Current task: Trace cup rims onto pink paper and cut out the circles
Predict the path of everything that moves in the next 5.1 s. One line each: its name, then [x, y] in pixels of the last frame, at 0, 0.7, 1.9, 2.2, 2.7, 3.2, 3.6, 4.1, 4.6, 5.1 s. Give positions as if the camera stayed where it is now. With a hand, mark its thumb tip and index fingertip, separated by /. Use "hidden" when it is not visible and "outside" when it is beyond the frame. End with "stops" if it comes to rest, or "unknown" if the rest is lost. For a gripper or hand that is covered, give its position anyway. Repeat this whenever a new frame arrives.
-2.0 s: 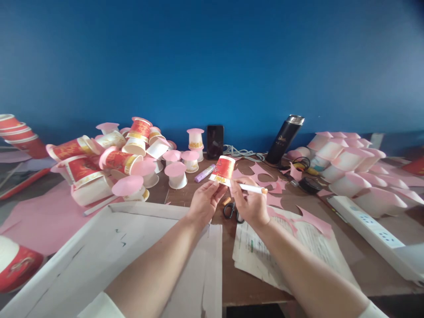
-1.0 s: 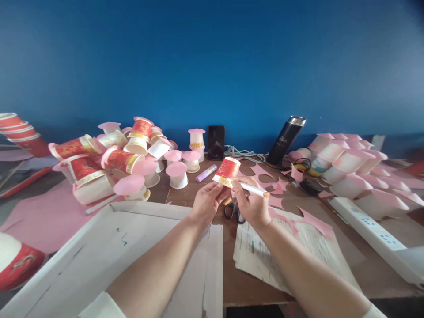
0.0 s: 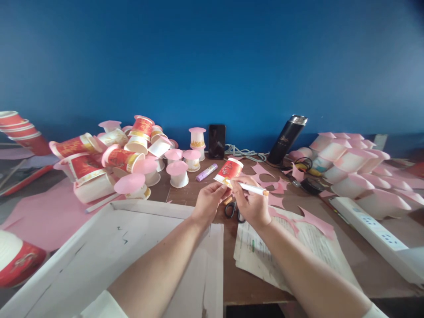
white marker with orange end: [252, 189] [254, 190] [252, 190] [256, 187] [257, 187] [257, 187] [257, 187] [255, 187] [253, 189] [261, 188]

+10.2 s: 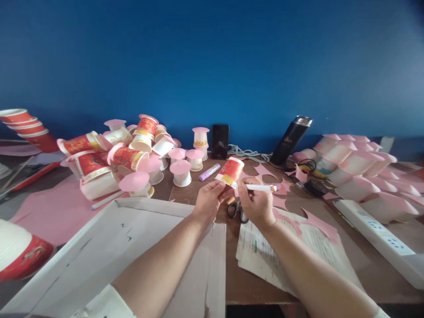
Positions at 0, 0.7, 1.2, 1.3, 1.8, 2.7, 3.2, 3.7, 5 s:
red and white paper cup: [231, 171] [235, 169] [231, 172] [231, 172] [222, 168] stops
white marker with orange end: [260, 187] [257, 180] [251, 183] [249, 183] [253, 195] [251, 194] [248, 195] [255, 195] [252, 193]
right hand: [241, 182]/[240, 186] [251, 171]/[246, 167] [242, 174]/[236, 171] [242, 174]/[237, 170] [238, 187]/[236, 180] [237, 186]/[234, 181] [235, 188]/[232, 181] [239, 186]/[238, 178] [236, 186]/[235, 180]

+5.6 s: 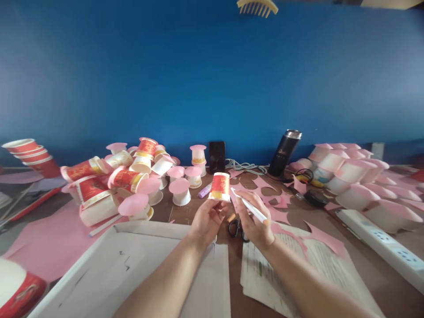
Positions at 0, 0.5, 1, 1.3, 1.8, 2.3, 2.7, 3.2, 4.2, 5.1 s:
red and white paper cup: [220, 186] [221, 187] [220, 190] [223, 188] [223, 188] [234, 192] [240, 201] [227, 200] stops
white marker with orange end: [254, 210] [251, 211] [252, 213] [252, 216] [258, 216] [266, 194] [263, 200] [259, 201] [261, 205] [260, 205]
left hand: [219, 198]/[220, 196] [218, 198]/[220, 196] [218, 197]/[218, 195] [221, 198]/[221, 197] [231, 203]/[231, 202] [245, 212]/[243, 202] [231, 202]/[245, 197] [209, 191]/[228, 188] [220, 196]/[227, 192] [222, 197]/[230, 192]
right hand: [239, 202]/[236, 193] [237, 203]/[233, 194] [237, 204]/[233, 195] [236, 206]/[232, 198] [242, 202]/[239, 192] [259, 182]/[254, 180] [253, 186]/[244, 182] [253, 190]/[250, 180] [246, 199]/[241, 194] [245, 198]/[241, 193]

